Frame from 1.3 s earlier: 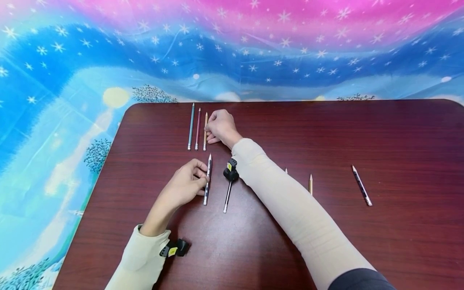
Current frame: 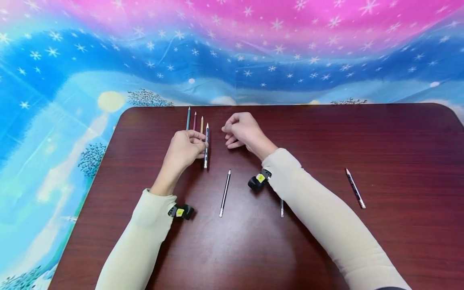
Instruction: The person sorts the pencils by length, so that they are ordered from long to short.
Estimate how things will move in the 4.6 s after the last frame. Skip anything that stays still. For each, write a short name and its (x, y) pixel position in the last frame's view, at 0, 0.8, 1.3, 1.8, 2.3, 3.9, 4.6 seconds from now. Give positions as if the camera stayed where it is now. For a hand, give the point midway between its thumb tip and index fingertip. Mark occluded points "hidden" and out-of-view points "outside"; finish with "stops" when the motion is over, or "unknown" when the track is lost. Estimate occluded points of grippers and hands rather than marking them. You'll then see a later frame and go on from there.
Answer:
dark blue patterned pencil: (207, 146) (214, 135) (211, 136) stops
left hand: (208, 142) (216, 132) (213, 133) stops
right hand: (225, 129) (242, 133) (244, 136) stops

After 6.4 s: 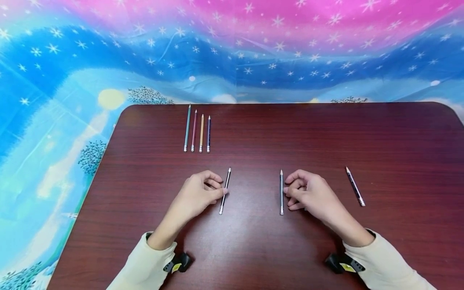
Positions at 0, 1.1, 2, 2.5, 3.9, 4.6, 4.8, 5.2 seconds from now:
black pencil: (225, 191) (227, 192) (226, 189) (223, 176) (219, 134) (216, 135) stops
short teal pencil: (281, 192) (281, 192) (278, 188) (275, 185) (272, 180) stops
left hand: (227, 188) (230, 192) (227, 190) (224, 176) (221, 134) (219, 134) stops
right hand: (286, 188) (282, 192) (282, 189) (277, 185) (274, 181) stops

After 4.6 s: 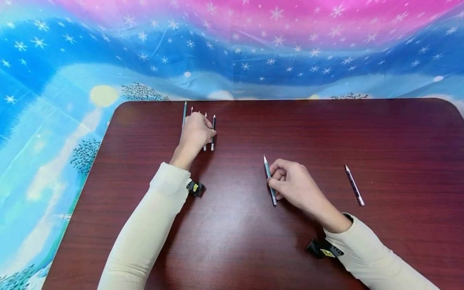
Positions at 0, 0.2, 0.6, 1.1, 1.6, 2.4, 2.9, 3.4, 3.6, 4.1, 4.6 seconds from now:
short teal pencil: (270, 180) (270, 180) (270, 180) (269, 180) (263, 174) (238, 142) (226, 138) (220, 132) stops
right hand: (272, 180) (272, 180) (272, 180) (271, 180) (264, 173) (239, 141) (228, 136) (222, 130) stops

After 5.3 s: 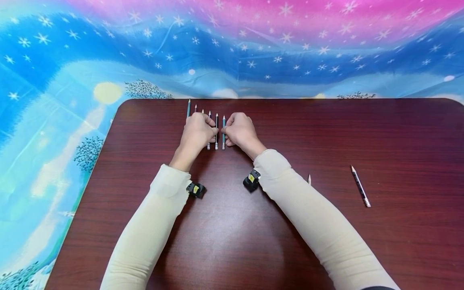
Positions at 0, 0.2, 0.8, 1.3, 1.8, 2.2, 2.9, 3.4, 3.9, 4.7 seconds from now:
short yellow pencil: (310, 179) (310, 179) (310, 179) (310, 179) (310, 179) (310, 179) (310, 179) (310, 179) (310, 179) (315, 199)
left hand: (218, 128) (218, 129) (219, 129) (219, 129) (218, 128) (219, 126) (232, 153) (273, 182) (310, 193) (320, 199)
right hand: (227, 129) (227, 129) (228, 129) (227, 129) (228, 128) (230, 128) (277, 140) (338, 161) (364, 173) (364, 184)

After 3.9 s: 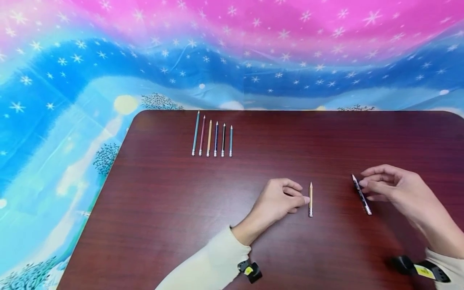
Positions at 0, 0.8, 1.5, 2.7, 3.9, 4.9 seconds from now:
short dark patterned pencil: (362, 194) (361, 193) (362, 193) (361, 191) (268, 155) (236, 140)
short yellow pencil: (311, 199) (311, 197) (311, 197) (311, 195) (221, 159) (218, 154)
left hand: (310, 197) (320, 204) (318, 201) (312, 202) (225, 158) (222, 153)
right hand: (363, 180) (363, 190) (360, 192) (362, 189) (269, 150) (238, 136)

